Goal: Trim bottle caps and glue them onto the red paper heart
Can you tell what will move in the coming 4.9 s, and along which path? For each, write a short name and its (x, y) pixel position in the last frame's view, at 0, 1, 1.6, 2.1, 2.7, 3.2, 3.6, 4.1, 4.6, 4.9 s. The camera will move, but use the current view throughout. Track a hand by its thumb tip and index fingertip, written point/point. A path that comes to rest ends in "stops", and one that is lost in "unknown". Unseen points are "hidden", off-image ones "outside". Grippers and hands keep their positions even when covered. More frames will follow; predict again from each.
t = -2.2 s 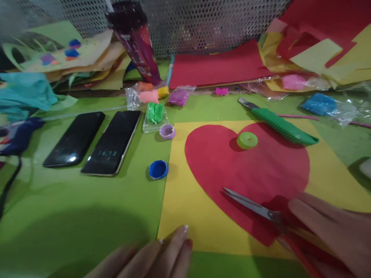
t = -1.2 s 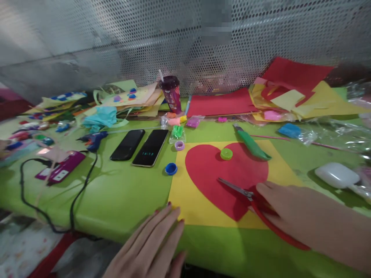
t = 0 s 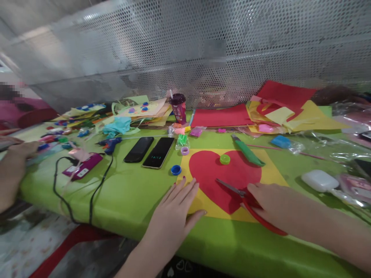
red-handled scissors: (246, 196) (246, 196) (245, 159) (235, 174) (232, 180) stops
blue bottle cap: (176, 170) (176, 170) (205, 147) (207, 163) (209, 167) (209, 170) (209, 170) (207, 167) stops
left hand: (199, 211)/(200, 187) (150, 189)/(147, 173) (209, 156)/(212, 148) (210, 175)/(208, 160) (212, 181)/(212, 162) (212, 185)/(213, 165) (213, 186)/(214, 164) (215, 181)/(210, 158) (213, 179)/(209, 156) (213, 178)/(208, 156)
right hand: (252, 198)/(256, 206) (251, 195)/(257, 207) (244, 163)/(245, 163) (232, 176)/(237, 171) (232, 184)/(234, 179) (235, 189)/(238, 187) (235, 190)/(238, 188) (237, 187)/(238, 184) stops

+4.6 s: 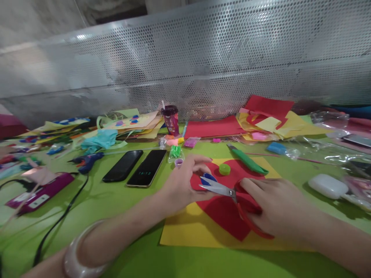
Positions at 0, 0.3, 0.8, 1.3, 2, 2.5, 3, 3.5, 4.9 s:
red-handled scissors: (235, 196) (235, 195) (239, 188) stops
blue bottle cap: (208, 180) (207, 180) (211, 170) (212, 168) (212, 169) (212, 172) stops
left hand: (217, 193)/(209, 165) (216, 192)/(208, 165) (218, 185)/(210, 166) (212, 181)/(206, 167) (214, 183)/(208, 169) (216, 186)/(208, 171) (216, 183)/(207, 172) (219, 182)/(208, 174) (218, 185)/(211, 173)
right hand: (245, 201)/(248, 200) (245, 198)/(246, 198) (243, 191)/(245, 188) (237, 197)/(246, 200) (239, 197)/(246, 195) (243, 194)/(246, 190) (244, 192)/(248, 193) (245, 191)/(248, 191) (245, 190)/(249, 189)

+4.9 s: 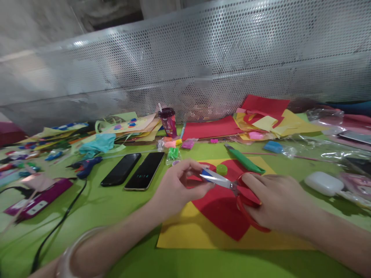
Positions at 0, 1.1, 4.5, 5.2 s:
red-handled scissors: (237, 188) (235, 190) (240, 170) (240, 169)
blue bottle cap: (206, 175) (206, 174) (193, 182) (192, 182)
left hand: (213, 186)/(206, 174) (212, 186)/(202, 173) (165, 271)/(179, 226) (198, 188)/(198, 175)
right hand: (240, 190)/(244, 189) (239, 194)/(245, 196) (227, 172)/(239, 181) (227, 174)/(239, 181)

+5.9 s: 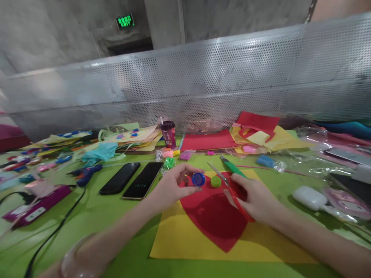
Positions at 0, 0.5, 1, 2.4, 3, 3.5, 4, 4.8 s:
red-handled scissors: (228, 185) (226, 192) (226, 194) (224, 197) (225, 197) (225, 199) stops
blue bottle cap: (198, 179) (200, 182) (200, 185) (198, 185) (197, 183) (199, 187) stops
left hand: (202, 188)/(198, 175) (205, 194)/(196, 176) (204, 197)/(196, 180) (206, 197)/(189, 180) (206, 196)/(189, 180) (208, 201)/(193, 183) (206, 199)/(192, 182) (208, 203)/(193, 182)
right hand: (224, 191)/(229, 191) (226, 198)/(230, 195) (225, 199)/(231, 197) (229, 202)/(231, 200) (228, 203)/(231, 200) (231, 205)/(232, 202) unknown

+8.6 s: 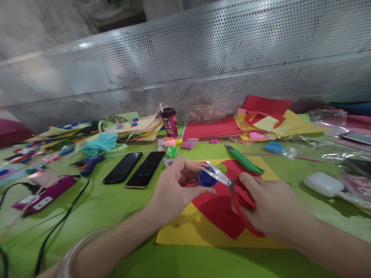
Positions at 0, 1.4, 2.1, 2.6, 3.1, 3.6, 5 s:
left hand: (215, 191)/(198, 174) (214, 186)/(197, 175) (214, 186)/(196, 170) (210, 184)/(196, 170) (209, 187)/(202, 173) (214, 188)/(201, 170) (215, 187)/(198, 170)

